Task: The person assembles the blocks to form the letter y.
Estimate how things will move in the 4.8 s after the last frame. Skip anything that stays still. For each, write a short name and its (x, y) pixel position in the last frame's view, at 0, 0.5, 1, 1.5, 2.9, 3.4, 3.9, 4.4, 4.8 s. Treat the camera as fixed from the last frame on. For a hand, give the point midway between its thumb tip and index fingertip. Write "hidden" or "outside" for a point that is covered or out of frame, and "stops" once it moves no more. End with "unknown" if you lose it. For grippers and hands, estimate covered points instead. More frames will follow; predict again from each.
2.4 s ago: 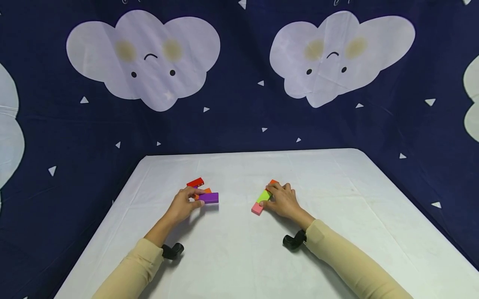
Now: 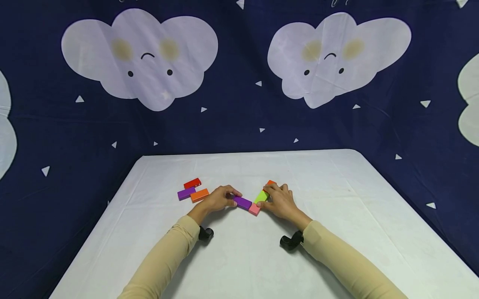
left hand: (239, 201) (238, 197) (240, 199) (241, 199) (237, 193) (219, 192) (199, 196) (193, 198) (193, 196)

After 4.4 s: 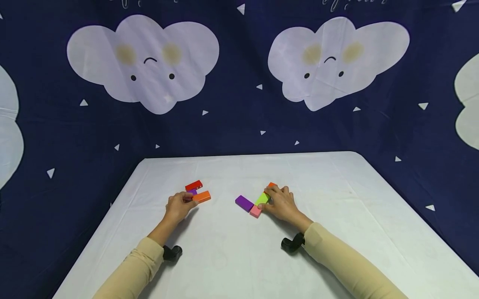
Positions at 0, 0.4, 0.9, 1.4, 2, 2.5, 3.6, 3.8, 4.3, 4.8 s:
orange block: (201, 197) (201, 197) (201, 197) (201, 197) (202, 190) (211, 186) (228, 191) (228, 193) stops
left hand: (194, 199) (195, 198) (197, 199) (197, 199) (198, 190) (207, 185) (224, 190) stops

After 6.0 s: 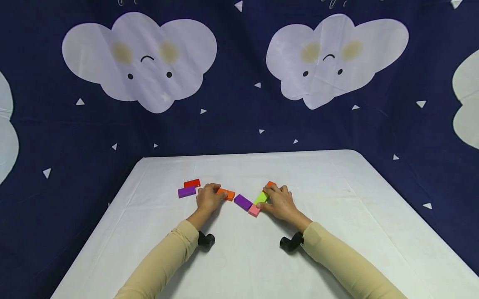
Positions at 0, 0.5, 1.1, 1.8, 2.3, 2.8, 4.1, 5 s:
left hand: (224, 190) (224, 190) (228, 188) (230, 188) (228, 185) (217, 181) (183, 187) (184, 192)

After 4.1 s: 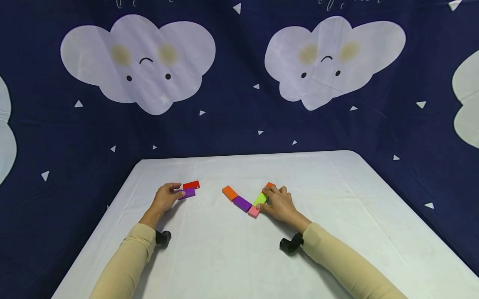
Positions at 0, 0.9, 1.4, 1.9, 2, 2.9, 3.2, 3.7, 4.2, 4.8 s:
purple block: (186, 194) (186, 193) (186, 194) (190, 193) (193, 194) (215, 209) (224, 216) (234, 220) (239, 224) (239, 224)
left hand: (182, 189) (183, 194) (182, 194) (186, 194) (188, 195) (212, 211) (221, 218) (232, 222) (237, 226) (237, 225)

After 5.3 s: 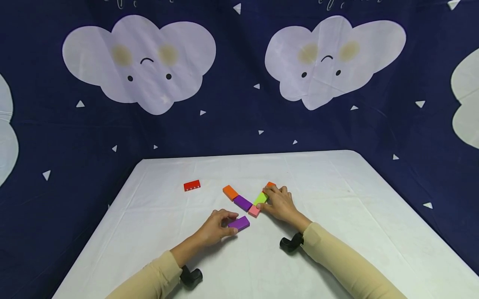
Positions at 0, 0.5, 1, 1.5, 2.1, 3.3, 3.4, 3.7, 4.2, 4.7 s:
left hand: (239, 224) (238, 225) (239, 226) (244, 226) (247, 225) (245, 218) (241, 215) (230, 204) (214, 189) (202, 181)

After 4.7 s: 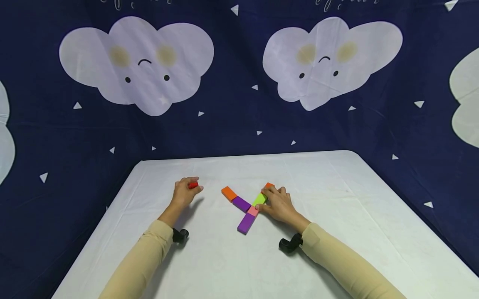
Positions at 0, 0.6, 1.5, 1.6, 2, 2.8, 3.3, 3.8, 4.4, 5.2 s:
red block: (192, 185) (192, 185) (190, 186) (190, 186) (189, 186) (200, 195) (210, 207) (221, 223) (227, 235) (229, 239)
left hand: (200, 183) (191, 182) (189, 187) (189, 187) (188, 187) (200, 196) (211, 209) (222, 225) (228, 236) (229, 236)

